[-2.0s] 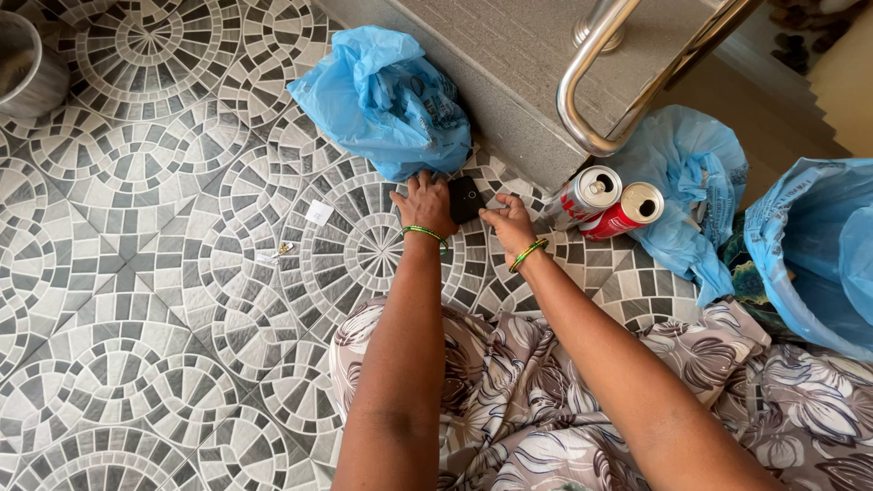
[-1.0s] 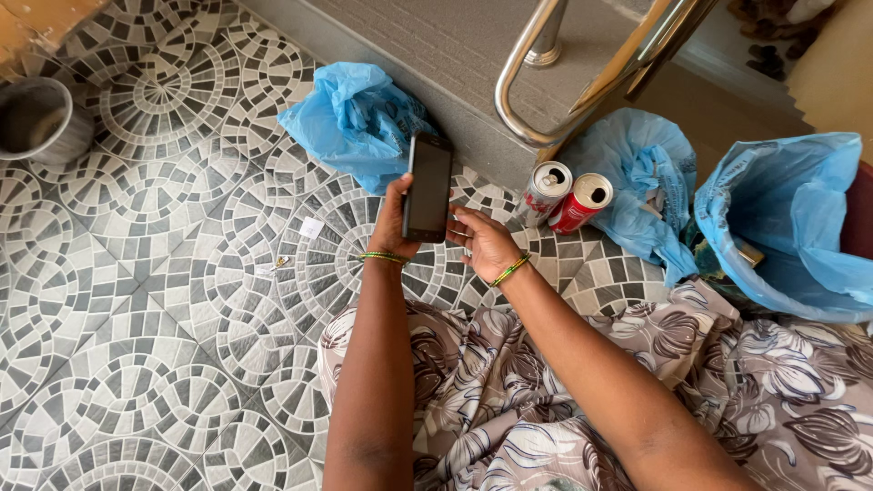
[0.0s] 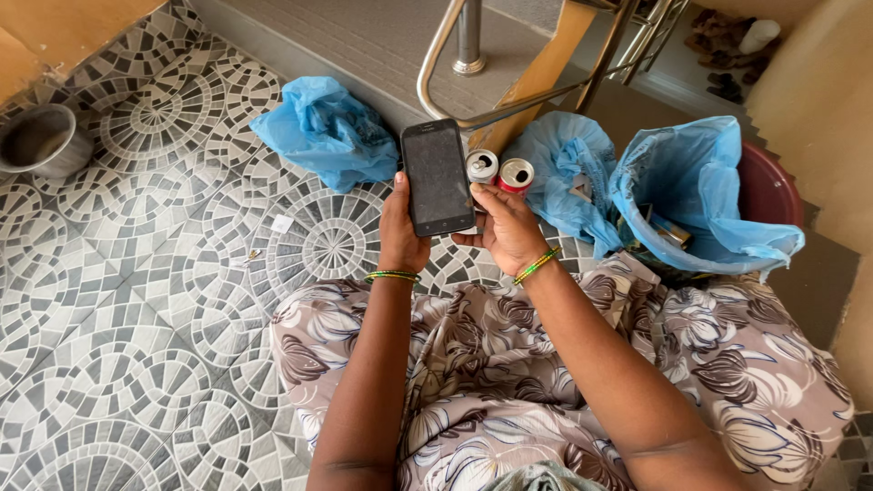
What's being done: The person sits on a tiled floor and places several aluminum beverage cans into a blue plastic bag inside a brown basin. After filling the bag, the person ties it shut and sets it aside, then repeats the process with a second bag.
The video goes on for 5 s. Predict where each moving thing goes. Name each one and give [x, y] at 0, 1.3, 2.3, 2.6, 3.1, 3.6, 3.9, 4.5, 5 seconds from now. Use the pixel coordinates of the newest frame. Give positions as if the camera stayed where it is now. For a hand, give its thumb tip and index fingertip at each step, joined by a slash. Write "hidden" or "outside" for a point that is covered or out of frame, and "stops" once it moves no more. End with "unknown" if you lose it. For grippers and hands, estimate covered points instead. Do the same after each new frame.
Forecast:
black smartphone: [436, 177] [660, 154] [651, 219] hidden hidden hidden hidden hidden hidden
left hand: [395, 177]/[426, 177] [635, 154]/[634, 144] [641, 213]/[649, 194] [642, 214]/[650, 196] [642, 213]/[650, 197] [644, 213]/[652, 198] [645, 217]/[650, 201] [582, 235]/[595, 205] [515, 166]/[520, 142]
right hand: [479, 188]/[464, 190] [678, 184]/[669, 163] [664, 217]/[665, 202] [658, 220]/[650, 220] [659, 224]/[650, 219] [662, 221]/[653, 212] [664, 214]/[657, 206] [694, 196]/[688, 189] [654, 168]/[647, 160]

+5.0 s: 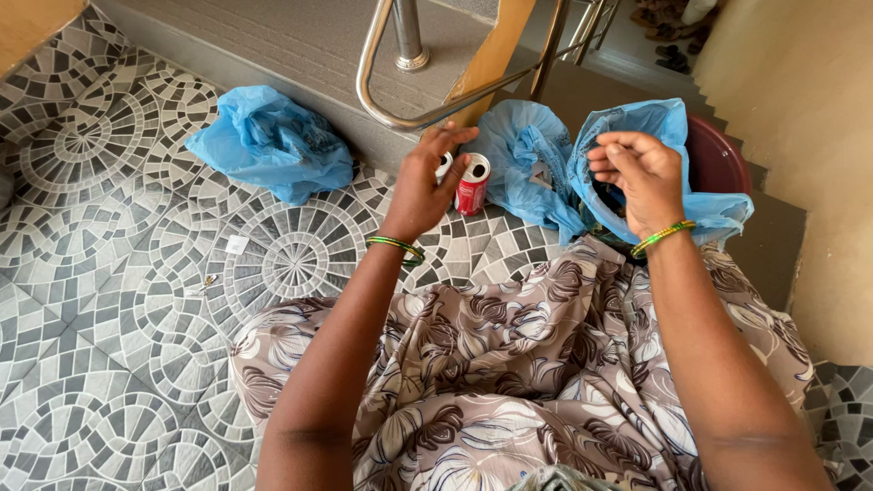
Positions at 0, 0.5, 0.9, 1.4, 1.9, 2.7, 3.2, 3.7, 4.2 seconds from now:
red soda can: [472, 184] [472, 184] [472, 184] [481, 184] [485, 184] [493, 177] [557, 148] [662, 154] [656, 168]
left hand: [470, 157]/[474, 132] [446, 158]/[450, 143] [445, 168]/[448, 152] [460, 189]/[467, 164] [462, 187]/[469, 161] [465, 189]/[471, 168] [508, 191]/[515, 172] [597, 194]/[608, 180] [638, 202]/[642, 187]
right hand: [610, 148]/[603, 141] [532, 117]/[524, 112] [511, 148]/[509, 134] [477, 197]/[491, 147] [474, 196]/[486, 150] [483, 191]/[499, 148] [551, 164]/[581, 115] [659, 168]/[693, 133] [646, 184]/[675, 144]

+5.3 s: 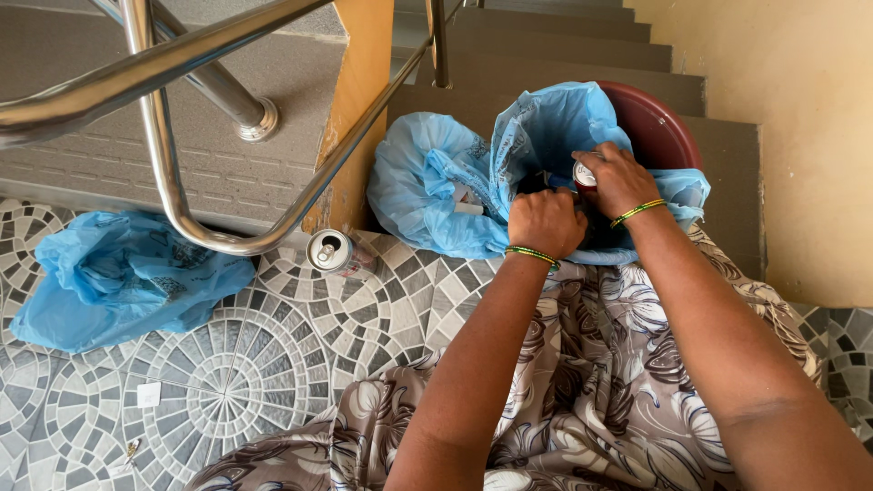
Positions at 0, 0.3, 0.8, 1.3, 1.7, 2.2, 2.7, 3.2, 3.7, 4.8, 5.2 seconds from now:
red soda can: [587, 179] [586, 174] [574, 170] [569, 178] [572, 210] stops
silver soda can: [341, 254] [341, 254] [341, 254] [341, 254] [341, 254] [341, 254] [341, 254] [352, 266] [343, 268] [342, 274] [349, 281]
left hand: [581, 213]/[561, 209] [581, 213]/[560, 210] [578, 213]/[558, 212] [571, 217]/[569, 207] [476, 274]/[479, 261] [277, 288]/[277, 280] [256, 287]/[265, 277] [306, 272]/[309, 258] [318, 266]/[320, 250] [321, 273]/[323, 254] [331, 286]/[329, 262]
right hand: [586, 194]/[575, 156] [587, 195]/[576, 151] [585, 191]/[575, 148] [579, 186]/[578, 146] [565, 186]/[563, 154] [442, 215]/[433, 191] [383, 236]/[379, 218] [381, 265]/[374, 219] [364, 282]/[358, 229] [360, 286]/[355, 236] [365, 295]/[360, 236]

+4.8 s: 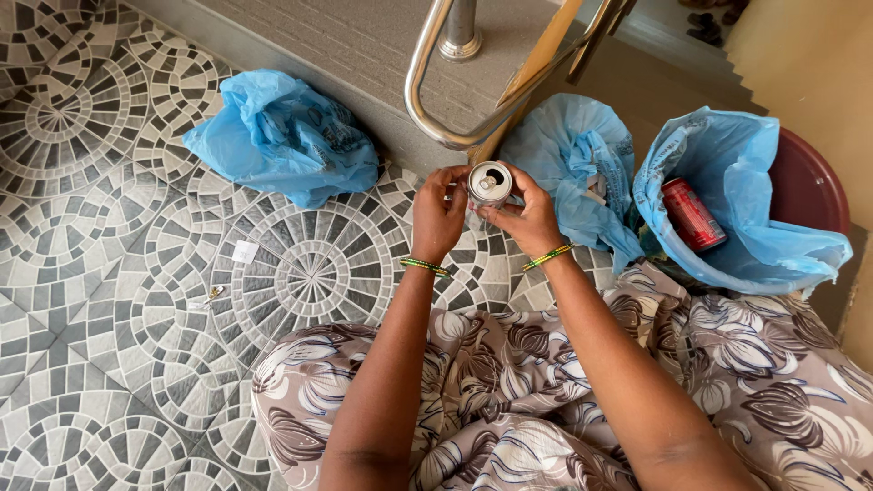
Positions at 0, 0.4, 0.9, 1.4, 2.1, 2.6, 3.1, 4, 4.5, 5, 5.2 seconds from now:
silver soda can: [488, 188] [506, 192] [599, 185] [784, 182] [707, 206] [683, 216] [688, 226] [679, 247] stops
blue plastic bin liner bag: [723, 202] [723, 202] [723, 202] [723, 202] [723, 202] [723, 202] [723, 202] [723, 202] [700, 202] [705, 204] [708, 205]
left hand: [461, 184]/[469, 170] [475, 195]/[482, 175] [555, 196]/[557, 163] [675, 215]/[696, 176] [662, 254]/[666, 225] [671, 254]/[658, 232] [671, 253]/[656, 229] [639, 231]/[608, 177] [621, 222]/[590, 201] [611, 225]/[606, 231] [601, 228]/[600, 235]
right hand: [482, 211]/[494, 167] [492, 217]/[508, 165] [558, 206]/[582, 141] [700, 192]/[754, 134] [663, 229]/[689, 176] [647, 240]/[666, 196] [648, 241]/[668, 196] [715, 260]/[754, 219] [740, 245]/[759, 219] [766, 241]/[758, 242] [762, 236]/[754, 232]

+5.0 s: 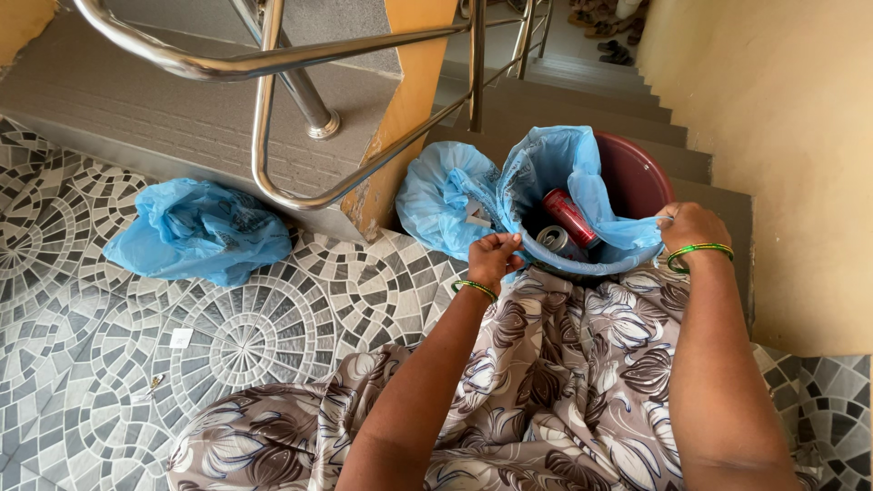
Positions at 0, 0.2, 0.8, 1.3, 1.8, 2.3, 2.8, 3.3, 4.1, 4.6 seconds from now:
blue plastic bin liner bag: [570, 202] [570, 203] [568, 201] [564, 206] [571, 203] [553, 199] [553, 197] [550, 194] [564, 208] [581, 201]
left hand: [519, 235]/[519, 240] [512, 240]/[514, 245] [516, 243]/[516, 249] [520, 241]/[524, 244] [492, 208]/[499, 212] [460, 200]/[461, 203] [507, 210]/[485, 191] [510, 217]/[495, 200] [531, 197]/[519, 222] [526, 203]/[523, 195]
right hand: [660, 221]/[657, 222] [652, 217]/[647, 215] [655, 215]/[647, 208] [649, 211]/[640, 207] [700, 188]/[697, 181] [683, 174]/[685, 170] [588, 240]/[564, 194] [587, 264]/[547, 211] [624, 230]/[612, 220] [646, 201]/[637, 194]

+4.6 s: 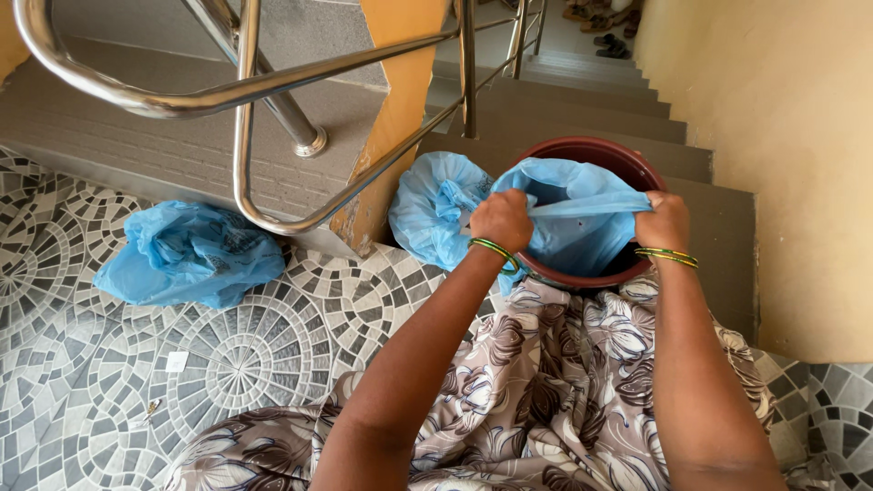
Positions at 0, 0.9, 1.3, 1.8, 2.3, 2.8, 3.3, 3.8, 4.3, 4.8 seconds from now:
blue plastic bin liner bag: [573, 214] [594, 178] [600, 138] [471, 171] [353, 269] [310, 283] [300, 302] [329, 299] [323, 270] [346, 276]
left hand: [519, 215]/[516, 207] [559, 144]/[570, 138] [543, 56]/[553, 31] [343, 39]/[344, 6] [275, 198]/[278, 192] [242, 227]/[239, 211] [225, 248]/[245, 239] [206, 252]/[210, 232] [233, 244]/[223, 205] [252, 245]/[200, 199]
right hand: [640, 209]/[631, 201] [672, 160]/[665, 162] [723, 71]/[711, 85] [577, 45]/[575, 67] [418, 245]/[413, 242] [365, 301]/[368, 305] [321, 260]/[350, 195] [427, 194]/[416, 191] [440, 189]/[429, 185] [488, 179]/[478, 166]

